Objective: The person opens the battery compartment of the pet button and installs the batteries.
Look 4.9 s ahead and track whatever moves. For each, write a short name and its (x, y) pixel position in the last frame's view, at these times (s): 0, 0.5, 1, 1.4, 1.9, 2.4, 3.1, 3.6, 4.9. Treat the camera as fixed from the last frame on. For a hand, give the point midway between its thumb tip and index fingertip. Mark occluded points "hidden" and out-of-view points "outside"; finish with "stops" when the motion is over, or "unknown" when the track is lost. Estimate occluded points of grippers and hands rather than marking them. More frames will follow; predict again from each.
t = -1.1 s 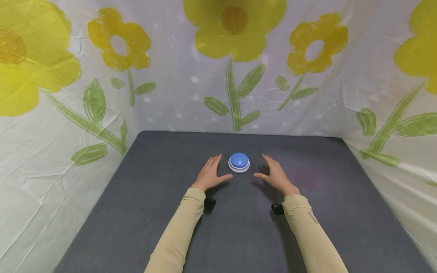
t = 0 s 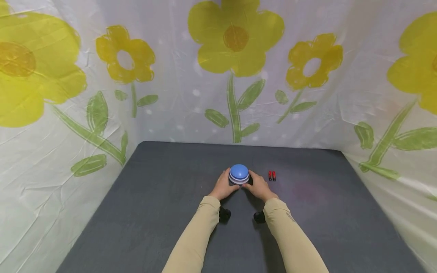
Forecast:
blue and white pet button: (239, 174) (239, 177) (237, 172) (237, 174) (238, 178) (237, 180) (234, 185) stops
white battery cover: hidden hidden hidden (238, 177) (239, 181) (238, 185) (235, 189) stops
left hand: (230, 176) (230, 178) (228, 172) (230, 174) (230, 177) (230, 180) stops
right hand: (242, 177) (243, 178) (241, 174) (242, 169) (243, 171) (240, 175) (238, 181) (235, 186) (236, 192)

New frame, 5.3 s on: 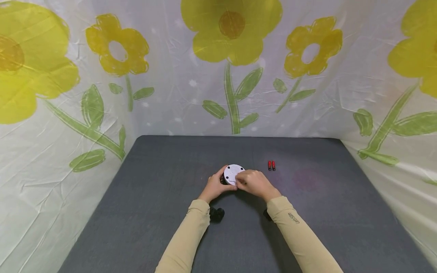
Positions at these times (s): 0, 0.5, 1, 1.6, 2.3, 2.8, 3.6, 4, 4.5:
white battery cover: (232, 178) (233, 178) (234, 180) (258, 178) (282, 190) stops
right hand: (233, 182) (232, 179) (232, 183) (253, 179) (279, 190) (279, 188) (271, 170) stops

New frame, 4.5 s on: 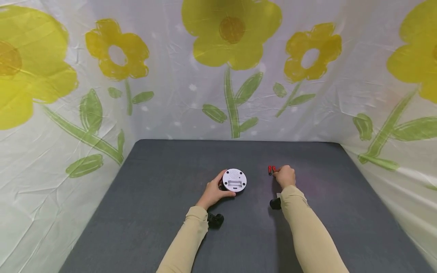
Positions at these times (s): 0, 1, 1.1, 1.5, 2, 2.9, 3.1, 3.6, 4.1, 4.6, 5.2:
red and black battery: (274, 169) (248, 170) (243, 174) (236, 181) stops
right hand: (271, 173) (247, 170) (243, 173) (237, 180) (235, 181) (239, 176) (238, 177) (238, 179) (238, 179) (237, 179) (241, 174)

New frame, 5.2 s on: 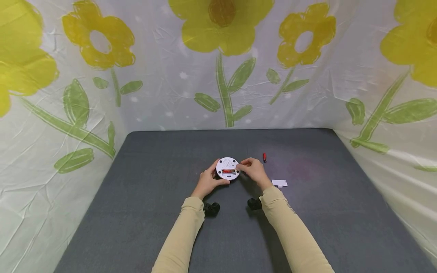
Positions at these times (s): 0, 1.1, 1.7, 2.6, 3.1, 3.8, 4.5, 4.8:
red and black battery: (265, 158) (265, 157) (259, 159) (233, 164) (233, 168) (230, 171) (227, 173) (227, 174)
right hand: (236, 164) (258, 160) (256, 162) (232, 166) (231, 168) (229, 165) (221, 174) (221, 175)

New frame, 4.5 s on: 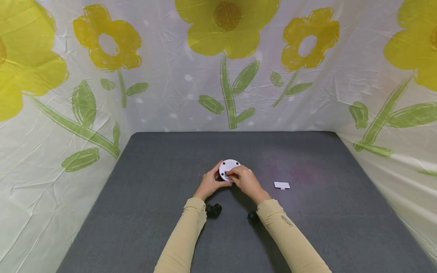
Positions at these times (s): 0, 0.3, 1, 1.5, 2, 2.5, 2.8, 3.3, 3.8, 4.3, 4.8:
white battery cover: (282, 185) (282, 185) (282, 185) (282, 185) (282, 185) (282, 185) (282, 185) (282, 185) (281, 184) (281, 184) (268, 176)
right hand: (224, 175) (224, 176) (230, 167) (228, 169) (229, 169) (231, 167) (240, 163) (268, 175) (277, 184) (277, 186) (264, 178)

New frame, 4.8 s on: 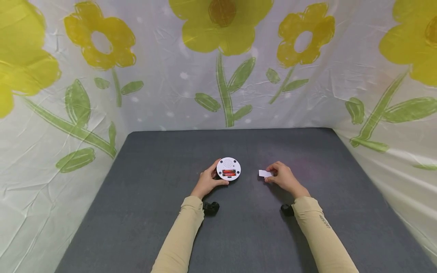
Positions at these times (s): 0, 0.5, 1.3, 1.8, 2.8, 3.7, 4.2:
blue and white pet button: (229, 169) (229, 170) (228, 170) (228, 169) (228, 169) (229, 169) (233, 160)
white battery cover: (265, 174) (239, 171) (229, 173) (228, 173) (229, 173) (229, 173) (233, 164)
left hand: (221, 170) (221, 170) (221, 169) (221, 169) (221, 169) (220, 171) (224, 160)
right hand: (262, 176) (235, 173) (225, 175) (225, 175) (229, 168) (231, 169) (238, 156)

